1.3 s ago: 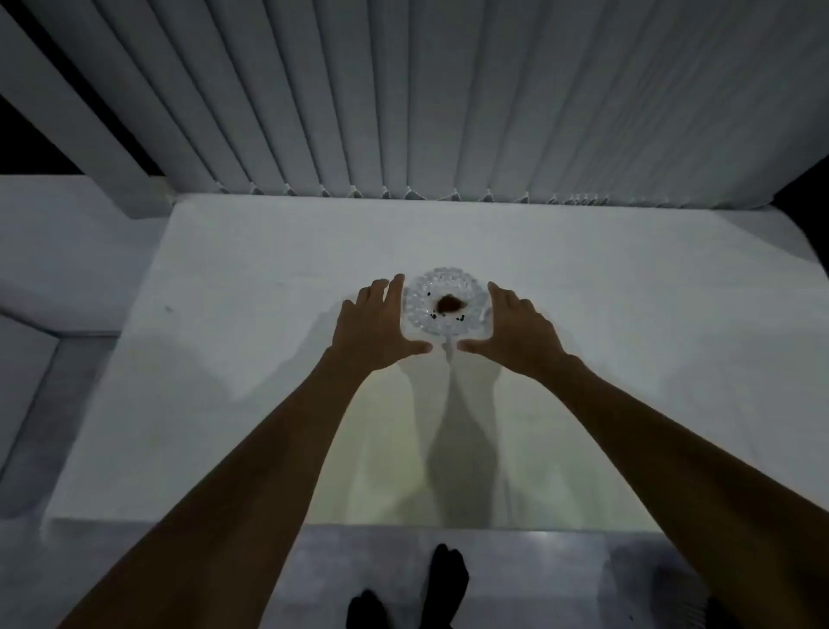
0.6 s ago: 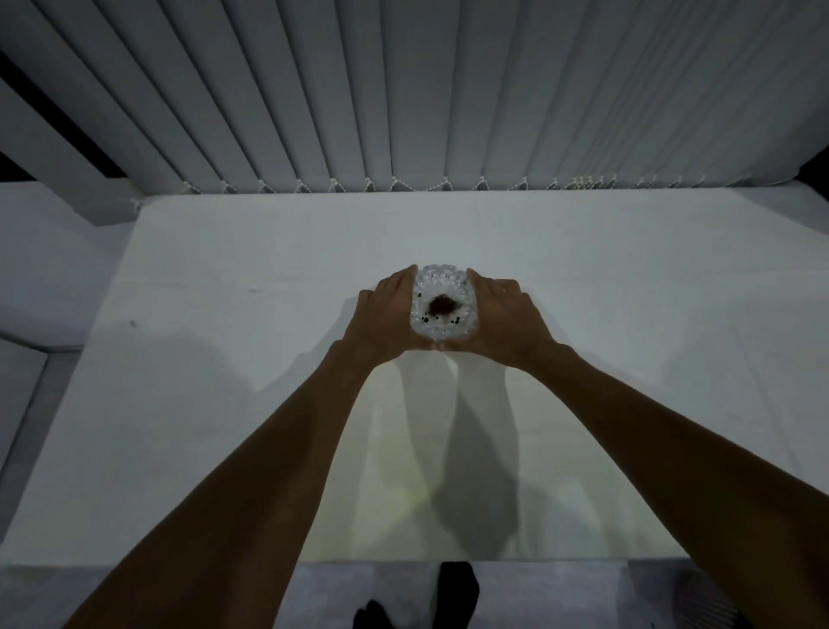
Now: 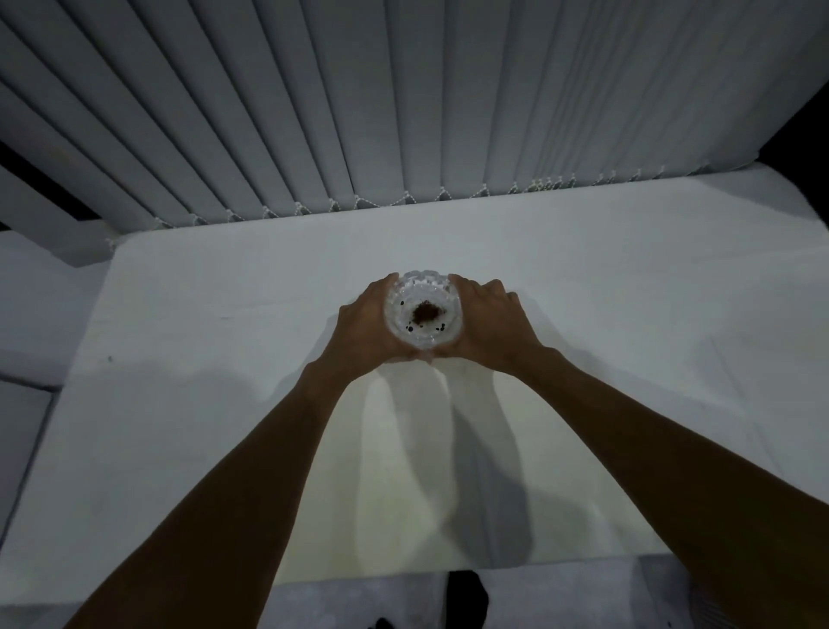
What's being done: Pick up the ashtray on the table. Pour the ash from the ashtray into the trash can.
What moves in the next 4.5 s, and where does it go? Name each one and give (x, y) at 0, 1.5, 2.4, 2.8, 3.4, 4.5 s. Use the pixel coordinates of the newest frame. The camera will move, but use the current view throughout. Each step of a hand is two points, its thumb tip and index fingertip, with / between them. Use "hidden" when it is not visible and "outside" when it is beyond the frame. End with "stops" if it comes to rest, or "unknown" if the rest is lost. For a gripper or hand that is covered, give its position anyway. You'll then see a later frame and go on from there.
clear glass ashtray: (424, 309) outside outside outside outside outside
right hand: (418, 358)/(449, 289) outside outside outside outside outside

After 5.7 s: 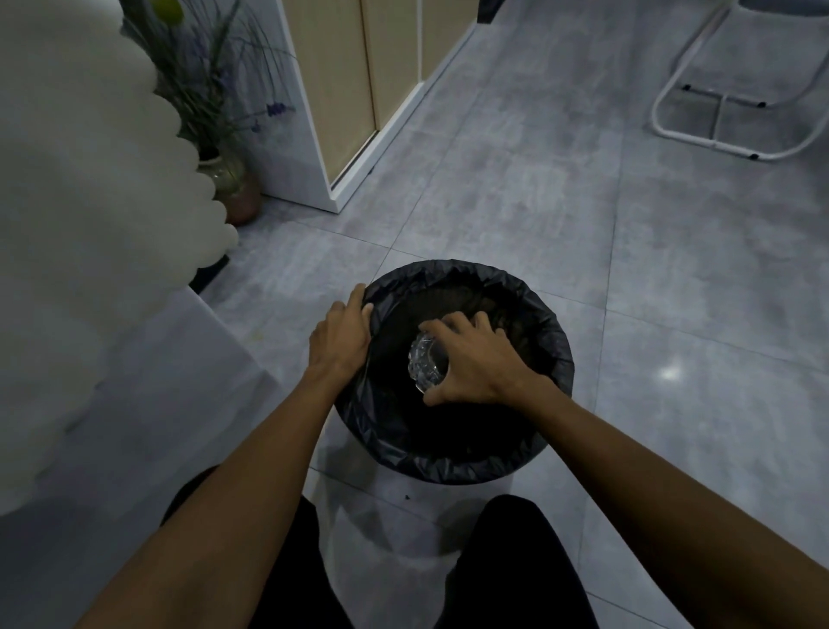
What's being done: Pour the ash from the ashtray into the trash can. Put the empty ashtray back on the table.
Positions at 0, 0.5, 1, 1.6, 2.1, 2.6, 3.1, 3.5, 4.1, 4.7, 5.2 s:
clear glass ashtray: (430, 362) (398, 393) (398, 407) (401, 425) (416, 382) (443, 313) (445, 335) (466, 265) hidden hidden hidden
left hand: (368, 303)/(360, 289) (372, 305)/(362, 286) (372, 308)/(362, 284) (378, 309)/(371, 283) (378, 308)/(367, 287) (404, 289)/(444, 323) (432, 392)/(414, 302) (456, 336)/(434, 245) unknown
right hand: (422, 398)/(425, 320) (417, 440)/(376, 359) (410, 459)/(379, 369) (426, 472)/(380, 386) (419, 424)/(400, 342) (422, 337)/(467, 277) (438, 389)/(481, 299) (466, 339)/(506, 235) unknown

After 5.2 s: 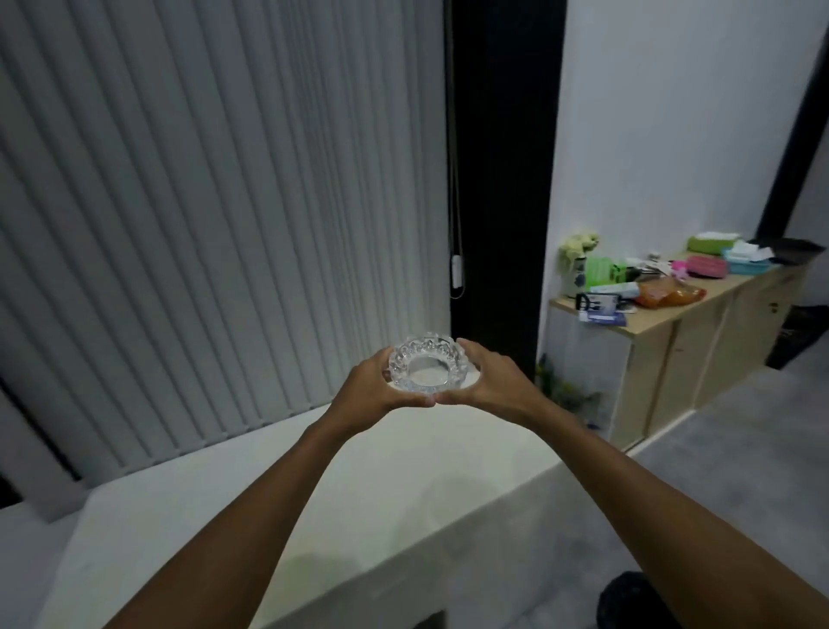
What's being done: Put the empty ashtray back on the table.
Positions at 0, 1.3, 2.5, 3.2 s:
clear glass ashtray: (427, 363) (176, 397) (277, 462) (283, 473)
left hand: (436, 406)/(414, 354) (184, 429)/(167, 389) (284, 483)/(263, 460) (293, 491)/(261, 474)
right hand: (433, 399)/(442, 349) (184, 423)/(200, 374) (282, 480)/(290, 450) (281, 492)/(295, 459)

